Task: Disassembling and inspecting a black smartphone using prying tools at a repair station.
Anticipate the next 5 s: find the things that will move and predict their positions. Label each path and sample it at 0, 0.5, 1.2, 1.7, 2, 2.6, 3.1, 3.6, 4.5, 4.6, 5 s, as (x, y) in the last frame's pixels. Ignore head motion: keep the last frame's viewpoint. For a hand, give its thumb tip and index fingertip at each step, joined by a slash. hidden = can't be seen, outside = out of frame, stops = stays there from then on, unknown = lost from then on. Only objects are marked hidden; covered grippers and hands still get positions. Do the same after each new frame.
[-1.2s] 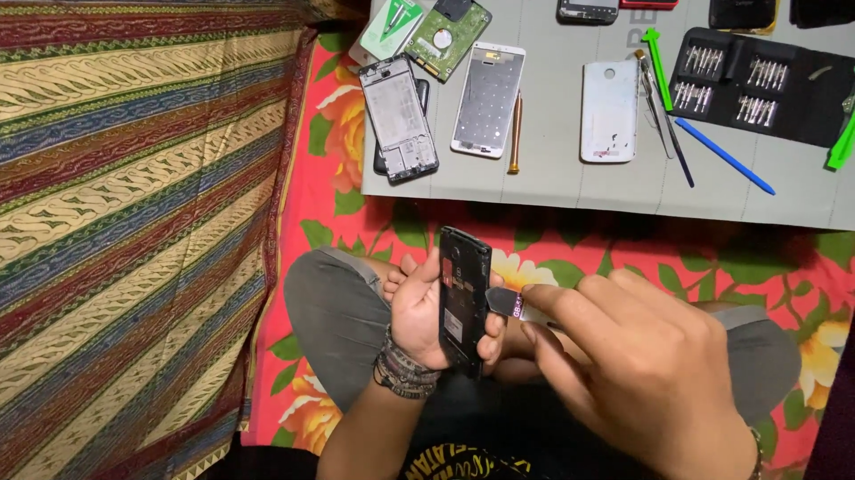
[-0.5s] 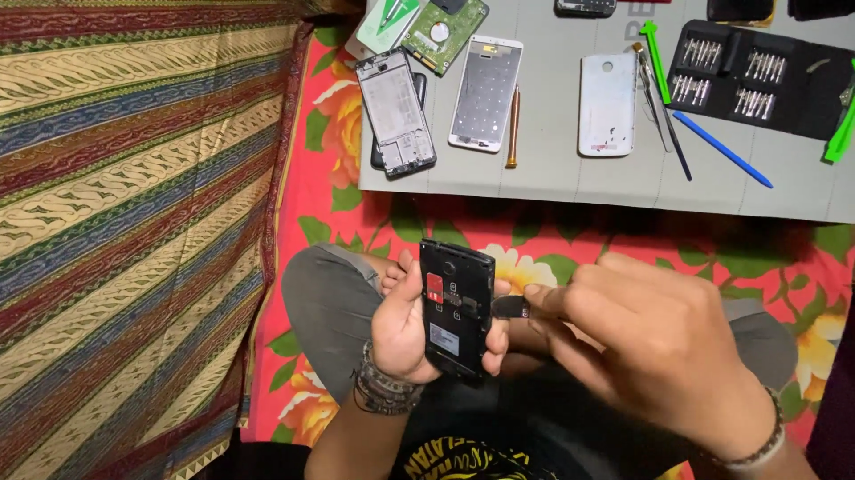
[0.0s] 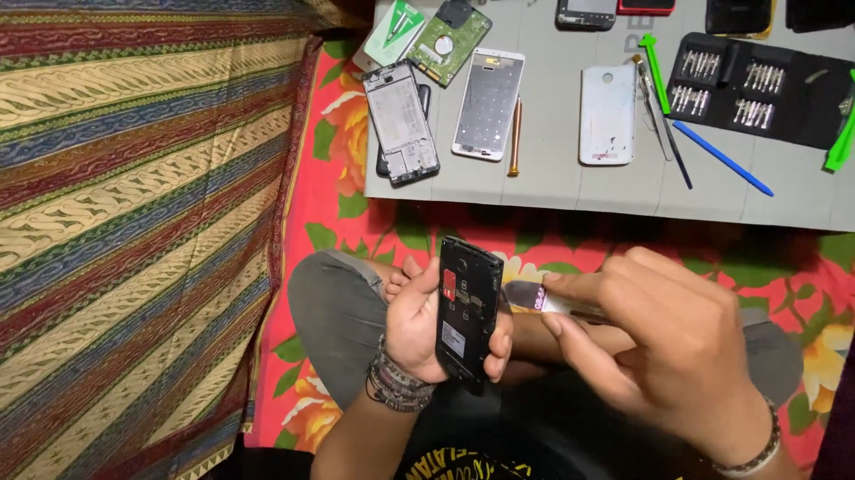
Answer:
flat metal prying tool: (545, 299) (538, 287) (536, 284) (536, 284) (541, 283) (553, 296) (557, 291) (557, 305) (551, 286) (552, 281) (550, 290)
left hand: (433, 258)/(492, 294) (433, 264)/(502, 282) (423, 273)/(500, 279) (420, 266)/(497, 290) (429, 267)/(497, 281) (432, 275)/(511, 289) (438, 267)/(510, 292) (436, 271)/(511, 291) (442, 258)/(516, 272) (438, 257)/(512, 283) (435, 256)/(506, 265)
right hand: (559, 311)/(558, 284) (565, 291)/(559, 271) (553, 295)/(563, 293) (548, 302)/(556, 283) (554, 296)/(555, 276) (577, 315)/(583, 296) (579, 308)/(574, 288) (588, 322)/(587, 299) (564, 301)/(551, 281) (564, 293)/(556, 276) (571, 296)/(557, 279)

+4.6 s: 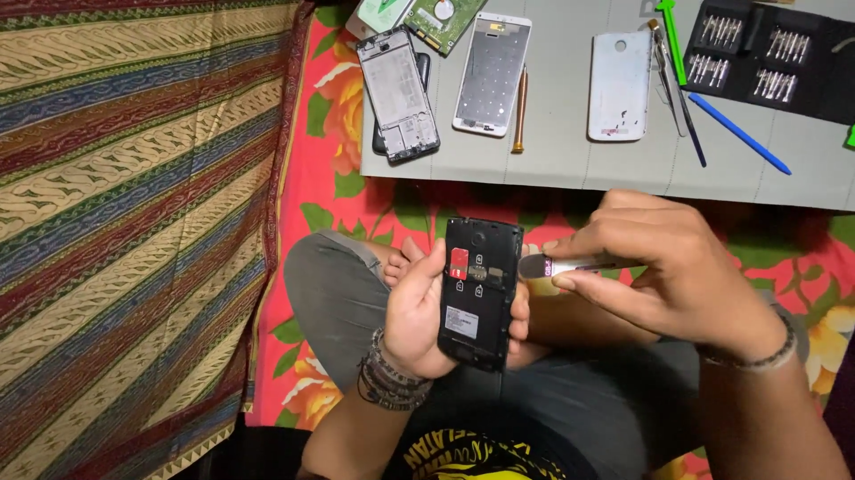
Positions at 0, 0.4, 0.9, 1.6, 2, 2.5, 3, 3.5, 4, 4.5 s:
black smartphone with back cover off: (478, 293) (479, 286) (478, 298) (471, 280) (471, 283) (472, 283) (466, 290) (460, 277) (459, 276) (453, 266)
flat metal prying tool: (557, 267) (555, 277) (550, 282) (565, 305) (546, 306) (545, 303) (542, 301) (538, 296) (540, 291) (531, 280)
left hand: (438, 241)/(514, 269) (435, 240)/(509, 249) (440, 246)/(512, 255) (428, 237)/(494, 240) (428, 247)/(434, 246) (428, 250)/(473, 229) (426, 251)/(488, 242) (417, 245)/(475, 230) (413, 249)/(472, 228) (409, 227)/(477, 204)
right hand: (570, 280)/(562, 262) (578, 284)/(563, 265) (552, 296)/(552, 281) (580, 322)/(570, 285) (558, 316)/(555, 290) (562, 314)/(554, 288) (534, 308)/(532, 293) (541, 305)/(538, 288) (538, 305)/(531, 281) (522, 299)/(516, 272)

